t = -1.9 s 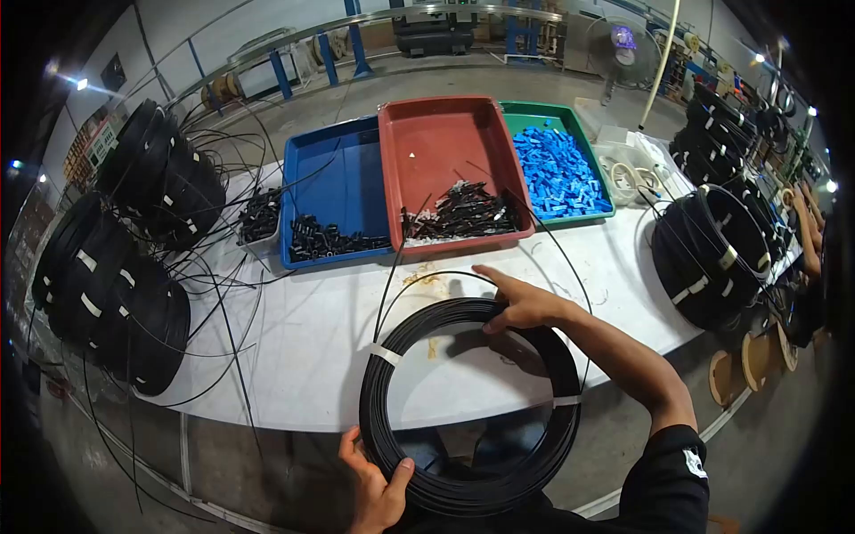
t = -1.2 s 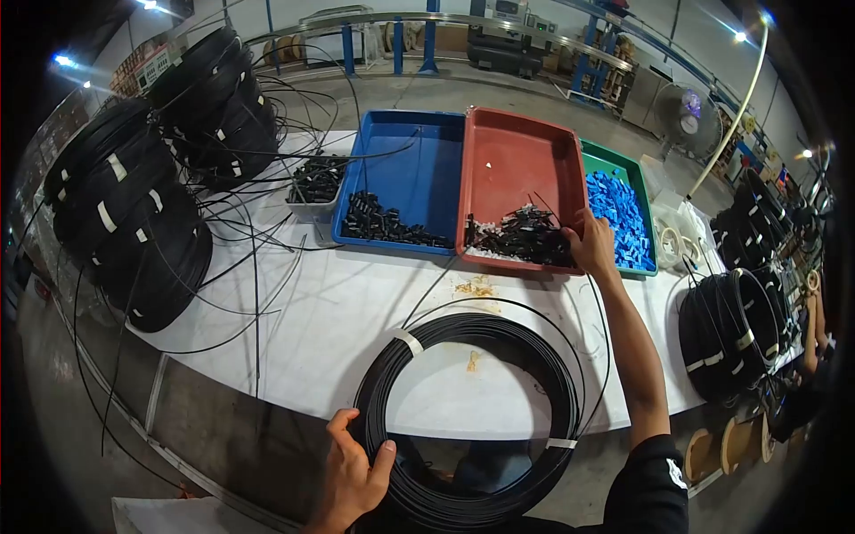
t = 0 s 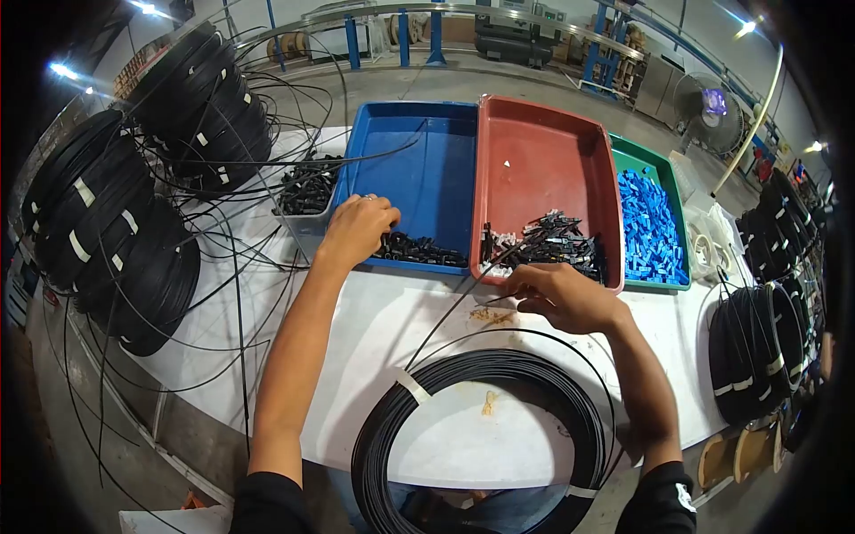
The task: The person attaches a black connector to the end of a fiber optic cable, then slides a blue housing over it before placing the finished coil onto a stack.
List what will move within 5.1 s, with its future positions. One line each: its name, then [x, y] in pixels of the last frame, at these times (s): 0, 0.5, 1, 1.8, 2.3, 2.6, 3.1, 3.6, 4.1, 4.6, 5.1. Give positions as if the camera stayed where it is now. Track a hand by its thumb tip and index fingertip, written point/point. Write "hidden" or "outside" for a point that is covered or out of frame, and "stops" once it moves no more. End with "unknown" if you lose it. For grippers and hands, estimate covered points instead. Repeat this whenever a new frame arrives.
coil of black fiber optic cable: [478, 454] [480, 453] [483, 453] [482, 449] [484, 453] [492, 454] [504, 454] [503, 452] [500, 450] stops
small black connector boot: hidden hidden hidden hidden [402, 225] [462, 221] [515, 264] [524, 273] [532, 292] hidden hidden
left hand: [378, 225]/[394, 220] [412, 253]/[420, 246] [392, 216]/[412, 213] [400, 238]/[407, 239] [402, 220]/[408, 216] [471, 222]/[468, 209] [512, 283]/[499, 229] [520, 288]/[505, 235] [517, 305]/[527, 272] [431, 256]/[437, 247] [517, 231]/[522, 224]
right hand: [520, 306]/[515, 292] [518, 304]/[516, 293] [524, 299]/[521, 285] [521, 293]/[519, 288] [528, 286]/[528, 277] [557, 267]/[548, 254] [558, 283]/[560, 271] [556, 289]/[553, 280] [535, 301]/[533, 286] [574, 259]/[569, 246] [596, 241]/[599, 234]

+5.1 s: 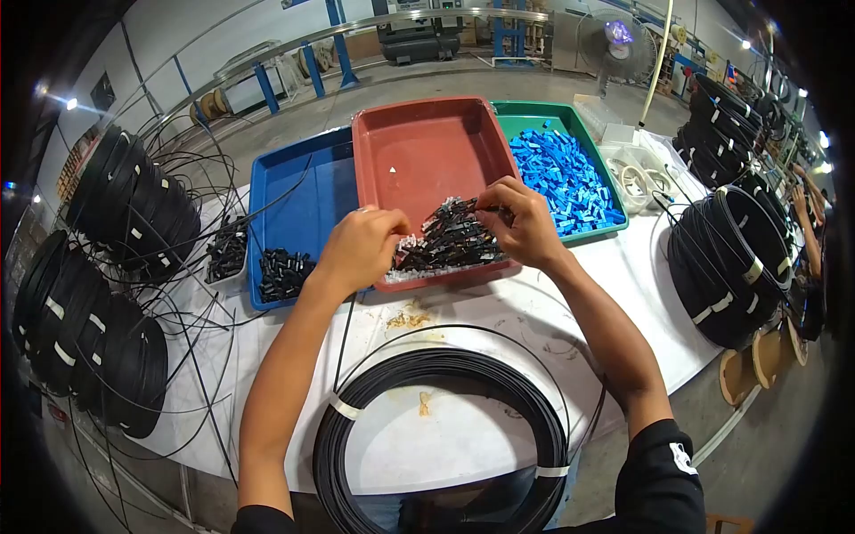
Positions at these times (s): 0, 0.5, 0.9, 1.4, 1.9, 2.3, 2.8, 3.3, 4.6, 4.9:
coil of black fiber optic cable: [441, 449] [448, 449] [446, 451] [436, 452] [441, 447] [462, 450] [449, 453] [433, 452] stops
black connector body: hidden [451, 203] [422, 193] [380, 211] [463, 206] hidden hidden hidden hidden hidden
black connector body: hidden hidden hidden hidden hidden [457, 219] [415, 206] [395, 219] [411, 238] [411, 239]
left hand: [397, 235]/[401, 226] [444, 206]/[449, 191] [421, 207]/[414, 177] [371, 217]/[364, 213] [437, 221]/[454, 204] [444, 229]/[461, 212] [410, 219]/[414, 183] [398, 232]/[385, 193] [396, 244]/[406, 234] [396, 241]/[404, 233]
right hand: [482, 216]/[483, 208] [496, 206]/[495, 196] [482, 217]/[484, 208] [465, 239]/[462, 228] [501, 194]/[504, 185] [510, 190]/[512, 184] [492, 207]/[492, 196] [467, 232]/[467, 222] [464, 245]/[453, 232] [461, 247]/[453, 236]

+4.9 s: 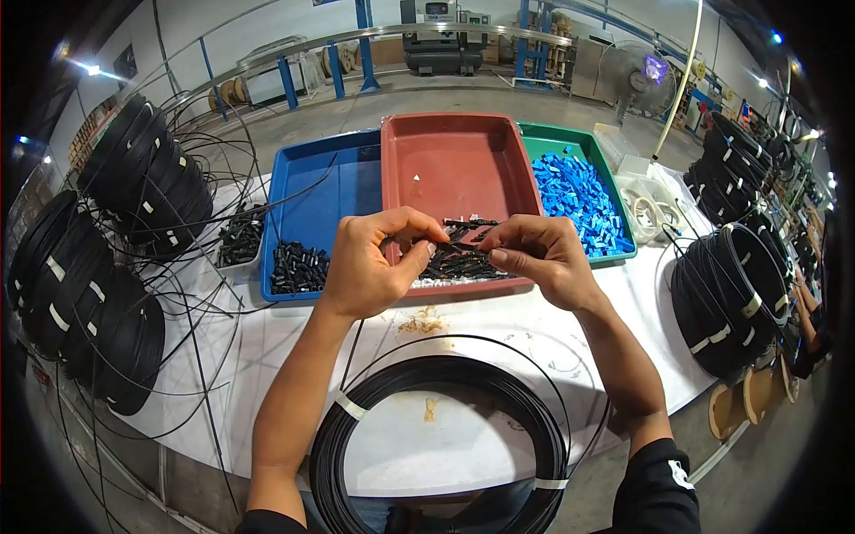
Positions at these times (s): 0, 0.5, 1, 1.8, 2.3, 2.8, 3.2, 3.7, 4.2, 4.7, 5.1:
black connector body: [442, 246] [441, 241] [451, 255] [456, 256] [451, 256] [453, 259] [447, 272] [464, 261] [458, 250] [440, 264] [468, 259]
left hand: [427, 246]/[437, 239] [435, 251]/[442, 239] [454, 266]/[451, 248] [464, 265]/[429, 254] [464, 264]/[427, 252] [472, 266]/[432, 253] [453, 264]/[417, 240] [488, 286]/[453, 235] [460, 258]/[432, 216] [433, 266]/[413, 236] [440, 273]/[458, 241]
right hand: [490, 258]/[483, 247] [485, 258]/[475, 247] [489, 264]/[478, 252] [517, 265]/[506, 243] [494, 258]/[502, 240] [491, 260]/[494, 252] [486, 277]/[480, 274] [493, 270]/[488, 255] [493, 253]/[496, 241] [497, 265]/[482, 261] [493, 261]/[490, 249]

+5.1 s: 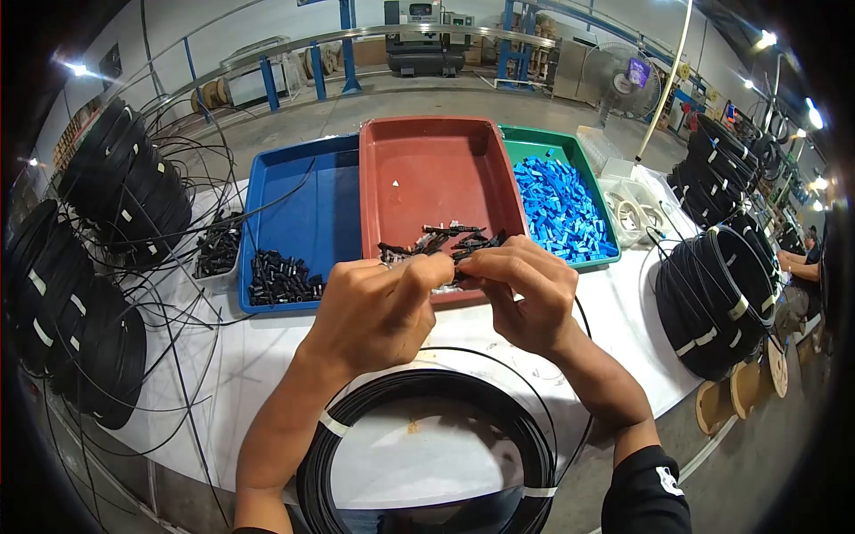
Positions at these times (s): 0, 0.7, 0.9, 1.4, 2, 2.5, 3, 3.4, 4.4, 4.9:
coil of black fiber optic cable: [426, 469] [432, 466] [430, 467] [430, 465] [424, 467] [424, 468] [427, 468] [426, 468] [426, 466] [456, 457]
black connector body: [448, 274] [436, 294] [432, 300] hidden hidden hidden [438, 304] [428, 297] [434, 313] [418, 290]
left hand: [419, 288]/[437, 257] [421, 320]/[427, 305] [411, 300]/[411, 279] [433, 316]/[445, 314] [435, 329]/[447, 332] [439, 333]/[438, 318] [427, 312]/[424, 286] [413, 304]/[412, 281] [430, 319]/[426, 293] [407, 295]/[411, 281]
right hand: [474, 275]/[470, 263] [453, 303]/[455, 284] [447, 296]/[448, 275] [454, 321]/[451, 301] [453, 323]/[452, 308] [470, 303]/[457, 291] [471, 299]/[463, 288] [457, 301]/[453, 284] [453, 313]/[447, 302] [440, 305]/[440, 290]

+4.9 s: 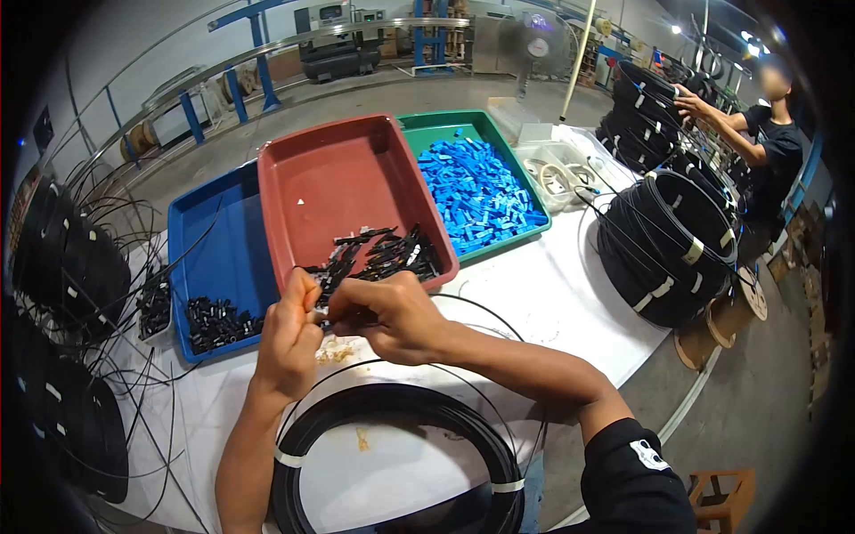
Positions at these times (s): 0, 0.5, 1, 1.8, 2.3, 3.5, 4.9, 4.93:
coil of black fiber optic cable: [397, 474] [405, 471] [404, 469] [393, 483] [366, 488] [372, 488] [385, 487] [383, 486]
black connector body: [318, 315] [327, 318] [333, 294] [347, 246] [328, 273] [326, 275] [325, 284] [323, 283]
blue connector housing: hidden hidden hidden [293, 235] [283, 270] [292, 286] [302, 291] [302, 291]
left hand: [308, 322]/[309, 308] [358, 238]/[356, 221] [473, 183]/[478, 179] [303, 243]/[292, 228] [293, 281]/[286, 269] [310, 291]/[283, 276] [320, 283]/[298, 284] [319, 282]/[297, 284]
right hand: [346, 325]/[338, 311] [359, 337]/[338, 322] [355, 351]/[331, 330] [372, 252]/[358, 241] [377, 270]/[337, 267] [381, 273]/[336, 269] [373, 294]/[335, 282] [372, 294]/[333, 281]

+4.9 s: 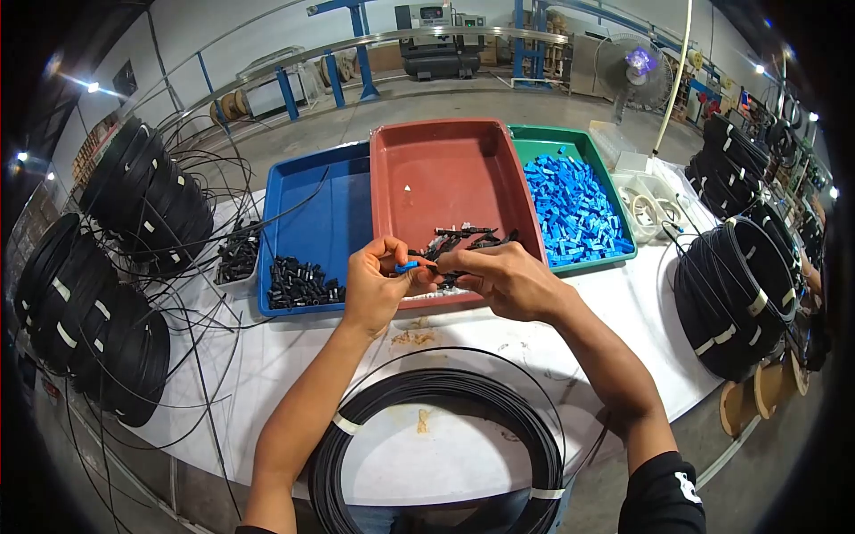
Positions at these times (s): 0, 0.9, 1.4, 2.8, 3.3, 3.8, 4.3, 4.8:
black connector body: [430, 263] [449, 267] [439, 264] [433, 263] [446, 279] [451, 301] [455, 327] [444, 305]
blue connector housing: [406, 267] [401, 265] [403, 265] [398, 263] [426, 281] [437, 311] [450, 334] [427, 308]
left hand: [425, 263]/[403, 260] [415, 266]/[407, 253] [422, 264]/[405, 216] [412, 264]/[397, 193] [430, 280]/[428, 202] [435, 324]/[410, 312] [460, 339]/[446, 341] [408, 302]/[382, 278]
right hand: [473, 283]/[441, 263] [472, 272]/[465, 253] [458, 271]/[459, 259] [461, 274]/[458, 258] [463, 283]/[457, 271] [471, 301]/[463, 288] [482, 323]/[471, 319] [458, 314]/[453, 304]

